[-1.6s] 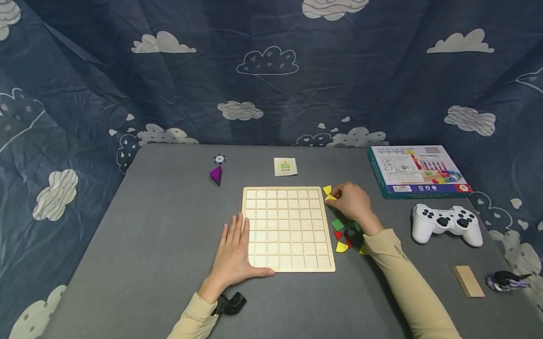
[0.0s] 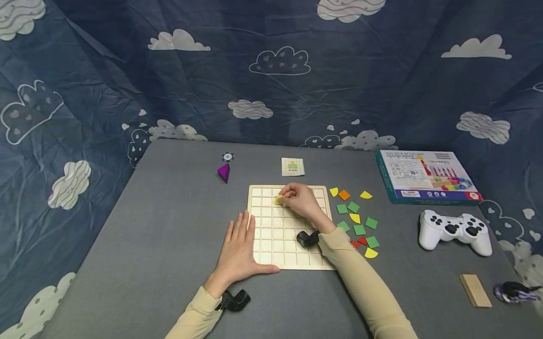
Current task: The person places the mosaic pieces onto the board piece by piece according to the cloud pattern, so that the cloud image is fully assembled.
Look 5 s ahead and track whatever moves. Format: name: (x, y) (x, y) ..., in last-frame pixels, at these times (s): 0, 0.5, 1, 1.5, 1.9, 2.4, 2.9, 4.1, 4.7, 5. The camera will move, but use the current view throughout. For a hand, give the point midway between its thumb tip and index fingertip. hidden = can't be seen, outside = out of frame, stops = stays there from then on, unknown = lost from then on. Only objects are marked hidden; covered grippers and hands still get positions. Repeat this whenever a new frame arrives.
orange square tile: (344, 195) (344, 195) (344, 195) (344, 195) (343, 194) (328, 194) (290, 200) stops
right hand: (287, 197) (286, 200) (305, 196) (350, 193) (352, 196) (336, 196) (300, 198) (330, 187) (341, 189) (341, 189)

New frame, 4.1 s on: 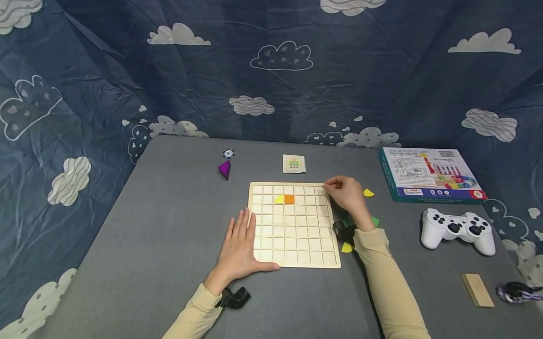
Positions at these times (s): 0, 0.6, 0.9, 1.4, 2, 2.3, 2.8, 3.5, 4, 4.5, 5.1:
yellow quarter-circle tile: hidden (335, 187) (336, 186) (313, 193) (301, 199) stops
yellow quarter-circle tile: (356, 216) (356, 216) (356, 216) (356, 216) (356, 216) (356, 216) (357, 216) (357, 215) (356, 211) (298, 203) (269, 208)
right hand: (331, 185) (343, 187) (342, 187) (321, 194) (306, 197) (307, 197) (329, 203) (364, 217) (360, 211) (305, 205) (276, 207)

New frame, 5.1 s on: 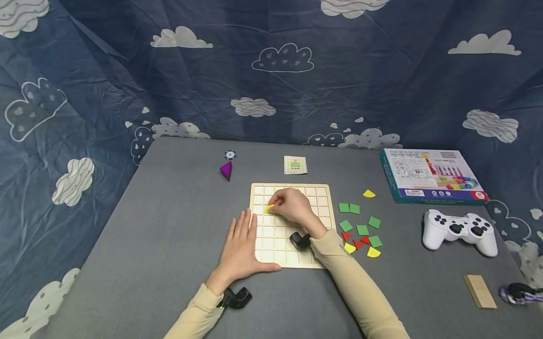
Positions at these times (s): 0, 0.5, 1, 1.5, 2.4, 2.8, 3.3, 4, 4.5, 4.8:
green square tile: (344, 207) (344, 207) (344, 207) (344, 207) (329, 203) (290, 207) (280, 210) stops
right hand: (278, 207) (278, 207) (289, 205) (343, 204) (337, 204) (300, 205) (289, 207) (313, 208) (357, 208) (358, 208)

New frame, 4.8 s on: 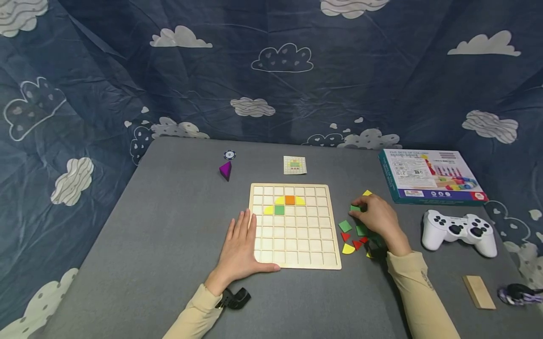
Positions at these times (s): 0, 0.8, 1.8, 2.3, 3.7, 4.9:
green square tile: (355, 208) (323, 205) (290, 210) stops
green square tile: (344, 226) (344, 226) (344, 226) hidden (346, 220) (302, 210)
right hand: (358, 209) (329, 208) (299, 208) (317, 212) (352, 219) (307, 207)

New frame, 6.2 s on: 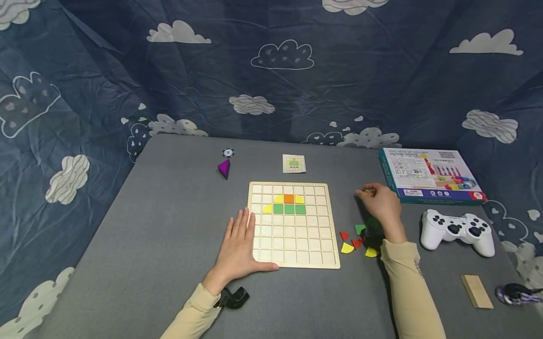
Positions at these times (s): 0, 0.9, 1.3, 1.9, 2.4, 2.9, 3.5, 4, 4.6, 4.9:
yellow quarter-circle tile: (367, 192) (359, 193) (351, 194) (312, 206) stops
yellow quarter-circle tile: (347, 248) (347, 248) (347, 248) (347, 248) (347, 248) (347, 248) (346, 248) (347, 249) (336, 237) (302, 220)
right hand: (368, 190) (365, 195) (359, 194) (320, 207) (319, 208) (337, 217) (354, 248) (351, 249) (342, 239) (310, 221)

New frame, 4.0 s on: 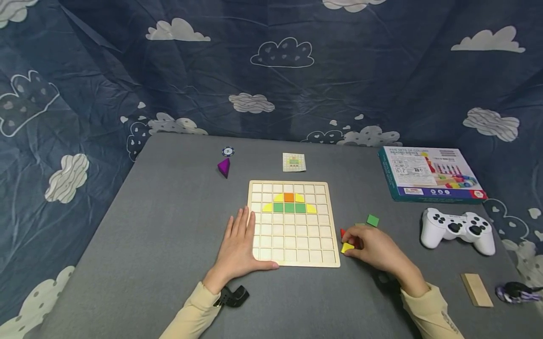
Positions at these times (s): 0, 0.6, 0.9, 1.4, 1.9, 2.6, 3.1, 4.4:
yellow quarter-circle tile: (347, 248) (336, 236) (302, 219) (268, 215) stops
green square tile: (372, 220) (372, 220) (372, 220) (372, 220) (372, 220) (372, 220) hidden (297, 215)
right hand: (351, 248) (342, 238) (310, 220) (279, 213) (277, 216) (304, 215) (367, 214) (308, 214)

